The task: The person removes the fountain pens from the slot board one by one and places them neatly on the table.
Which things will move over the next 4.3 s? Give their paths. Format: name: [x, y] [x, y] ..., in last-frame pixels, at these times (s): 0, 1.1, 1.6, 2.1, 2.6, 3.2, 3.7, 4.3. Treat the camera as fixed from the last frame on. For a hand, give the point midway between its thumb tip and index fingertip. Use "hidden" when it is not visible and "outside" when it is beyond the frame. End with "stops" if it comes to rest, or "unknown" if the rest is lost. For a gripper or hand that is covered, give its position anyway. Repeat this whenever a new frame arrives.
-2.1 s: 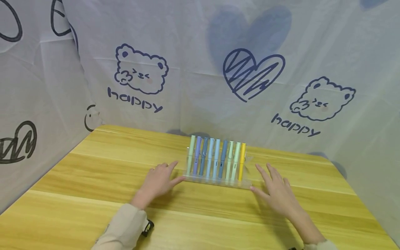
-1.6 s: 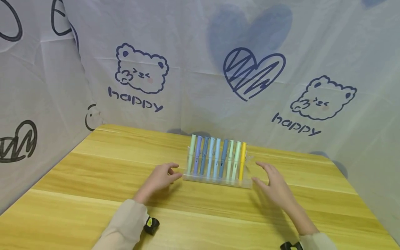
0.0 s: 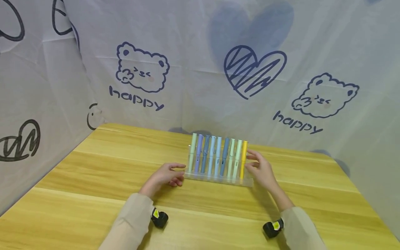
yellow fountain pen: [243, 160] [243, 161] [244, 160] [249, 155] [255, 155] [259, 160] [258, 166] [256, 170]
right hand: [242, 156] [238, 157] [238, 156] [245, 151] [251, 151] [254, 155] [252, 160] [251, 164]

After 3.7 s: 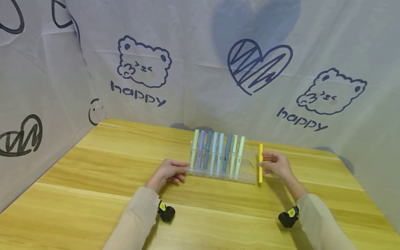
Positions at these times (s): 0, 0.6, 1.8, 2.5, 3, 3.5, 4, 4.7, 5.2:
yellow fountain pen: [261, 163] [258, 167] [256, 170] [257, 175] stops
right hand: [255, 157] [253, 160] [252, 163] [258, 159] [255, 159] [249, 157] [243, 155] [239, 155] [236, 154]

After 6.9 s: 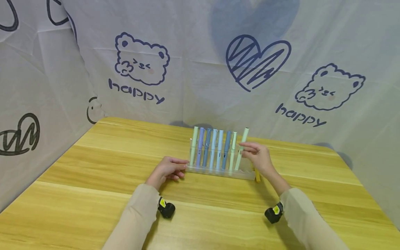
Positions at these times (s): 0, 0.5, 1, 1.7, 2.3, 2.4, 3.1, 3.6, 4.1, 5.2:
pale green fountain pen: [242, 149] [245, 147] [252, 146] [263, 148] [268, 155] [267, 157] [264, 163] [262, 165] [260, 164] [261, 169]
right hand: [237, 147] [241, 145] [248, 143] [258, 143] [263, 148] [264, 148] [260, 154] [258, 157] [256, 158] [259, 155]

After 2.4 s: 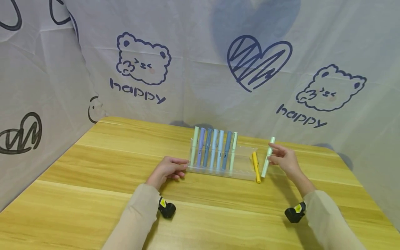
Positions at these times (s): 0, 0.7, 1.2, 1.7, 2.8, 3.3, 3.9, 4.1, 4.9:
pale green fountain pen: [268, 157] [265, 163] [262, 165] [261, 165] [262, 169] stops
right hand: [264, 149] [261, 154] [258, 157] [257, 158] [259, 155] [259, 153] [254, 151] [250, 151] [238, 152]

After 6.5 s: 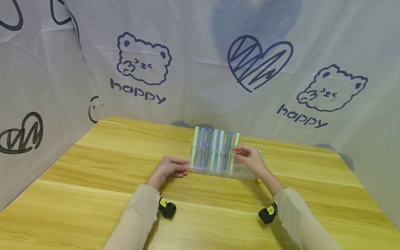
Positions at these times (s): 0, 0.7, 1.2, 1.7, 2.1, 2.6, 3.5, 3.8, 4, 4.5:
pale green fountain pen: [234, 153] [236, 150] [243, 146] [252, 148] [256, 152] [264, 151] [271, 158] [270, 161] [270, 164] [268, 167]
right hand: [229, 151] [231, 149] [237, 144] [246, 145] [250, 147] [258, 146] [264, 150] [264, 154] [264, 156] [263, 159]

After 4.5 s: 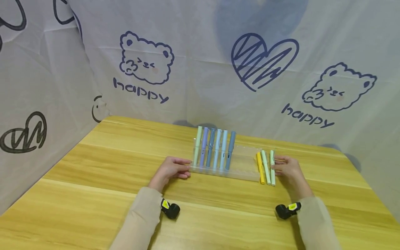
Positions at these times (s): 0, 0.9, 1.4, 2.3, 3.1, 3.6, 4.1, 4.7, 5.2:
right hand: [267, 160] [265, 161] [267, 159] [270, 154] [258, 151] [244, 149] [234, 149] [230, 149] [229, 146]

